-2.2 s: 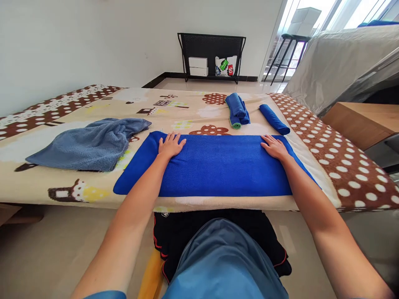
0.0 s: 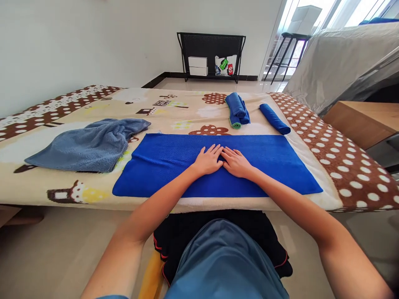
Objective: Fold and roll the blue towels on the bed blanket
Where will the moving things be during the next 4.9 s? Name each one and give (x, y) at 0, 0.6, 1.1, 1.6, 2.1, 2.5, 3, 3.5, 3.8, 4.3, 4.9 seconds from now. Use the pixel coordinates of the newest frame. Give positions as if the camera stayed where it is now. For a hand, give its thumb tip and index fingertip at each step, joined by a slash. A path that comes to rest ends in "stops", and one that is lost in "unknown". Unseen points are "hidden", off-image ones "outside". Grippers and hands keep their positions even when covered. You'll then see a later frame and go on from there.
left hand: (221, 160)/(224, 148) (138, 162)/(139, 152) (202, 165)/(206, 149) (155, 173)/(154, 161) (136, 179)/(131, 166) (216, 182)/(221, 164) (219, 183)/(223, 167) (220, 183)/(223, 168) (220, 183)/(222, 168) (183, 181)/(187, 167) (122, 185)/(126, 172)
right hand: (224, 161)/(218, 152) (291, 161)/(287, 153) (230, 170)/(226, 160) (275, 173)/(269, 162) (297, 178)/(293, 168) (225, 179)/(219, 169) (227, 180)/(220, 169) (251, 180)/(245, 169) (286, 178)/(284, 170) (304, 181)/(304, 171) (306, 181)/(304, 171)

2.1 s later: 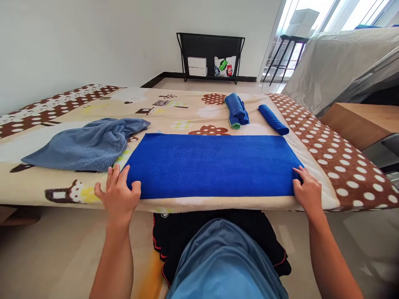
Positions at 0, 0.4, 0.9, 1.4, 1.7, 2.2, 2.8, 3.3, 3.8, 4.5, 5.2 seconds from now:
left hand: (135, 179)/(131, 166) (216, 182)/(221, 164) (219, 183)/(223, 167) (220, 182)/(223, 167) (219, 182)/(222, 167) (183, 180)/(187, 167) (122, 184)/(126, 171) (221, 164)/(224, 150) (147, 157)/(148, 148) (192, 144)/(193, 136) (216, 143)/(216, 138)
right hand: (296, 178)/(291, 168) (224, 178)/(219, 169) (227, 180)/(220, 169) (251, 180)/(245, 169) (284, 178)/(282, 170) (302, 181)/(302, 171) (304, 181)/(302, 171) (225, 163)/(220, 154) (285, 157)/(280, 150) (242, 146)/(239, 139) (228, 167)/(224, 159)

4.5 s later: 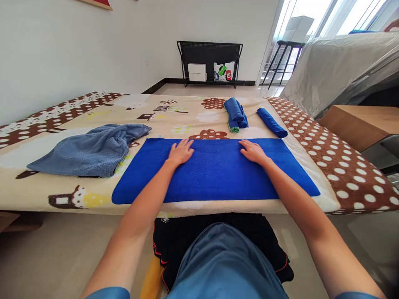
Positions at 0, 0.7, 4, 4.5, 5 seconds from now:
royal blue microfiber towel: (215, 169) (215, 169) hidden hidden (232, 120)
left hand: (192, 149)/(193, 141) (215, 147)/(216, 142) unknown
right hand: (241, 149)/(239, 142) (228, 170)/(224, 162) unknown

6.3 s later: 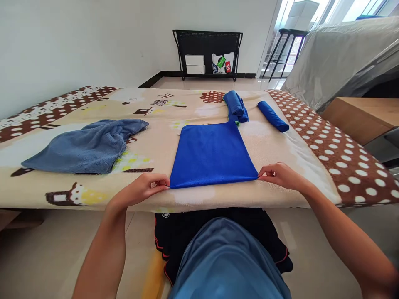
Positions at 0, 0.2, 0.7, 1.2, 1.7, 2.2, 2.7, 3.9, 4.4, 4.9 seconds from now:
left hand: (169, 187)/(167, 190) (169, 197)/(164, 201) (212, 173)/(221, 159) (201, 180)/(199, 167) (199, 180)/(197, 167) unknown
right hand: (258, 179)/(259, 181) (260, 189)/(264, 192) (218, 175)/(208, 165) (233, 181)/(231, 169) (234, 182)/(231, 169) (234, 182)/(231, 170) (233, 182)/(231, 170) (214, 176)/(209, 166) (237, 178)/(237, 166) (237, 178)/(238, 165)

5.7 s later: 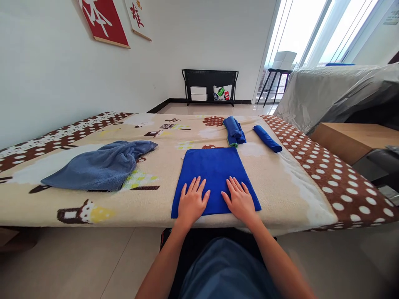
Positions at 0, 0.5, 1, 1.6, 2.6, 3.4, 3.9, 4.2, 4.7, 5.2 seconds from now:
left hand: (207, 191)/(206, 180) (210, 172)/(216, 164) (198, 157)/(195, 152) (195, 156)/(191, 152) (178, 217)/(189, 209) (169, 217)/(176, 213) (174, 206)/(173, 201) (172, 208)/(177, 208) (177, 208)/(180, 204) (177, 213)/(185, 204)
right hand: (223, 192)/(226, 180) (216, 179)/(209, 170) (225, 157)/(226, 153) (232, 156)/(232, 152) (259, 208)/(249, 202) (261, 209)/(255, 208) (256, 200)/(258, 201) (258, 205)/(253, 200) stops

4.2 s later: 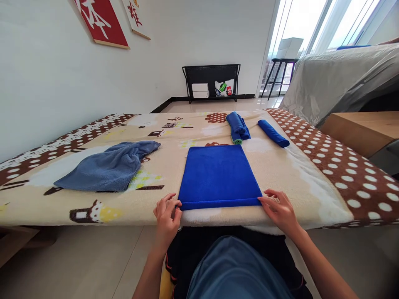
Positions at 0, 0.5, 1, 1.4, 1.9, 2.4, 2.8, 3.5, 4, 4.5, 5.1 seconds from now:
left hand: (177, 207)/(182, 207) (182, 207)/(185, 203) (182, 212)/(189, 203) (187, 210)/(189, 204) (210, 225)/(221, 213) (216, 222)/(223, 205) (203, 220)/(213, 206) (177, 210)/(181, 204) (174, 211)/(174, 204) (191, 208)/(195, 203) (196, 212)/(201, 204)
right hand: (265, 202)/(260, 198) (265, 204)/(258, 199) (264, 204)/(257, 199) (264, 204)/(257, 199) (264, 205)/(258, 199) (245, 215)/(238, 202) (236, 218)/(227, 204) (263, 203)/(259, 199) (267, 201)/(265, 204) (252, 205)/(245, 204) (250, 209)/(242, 199)

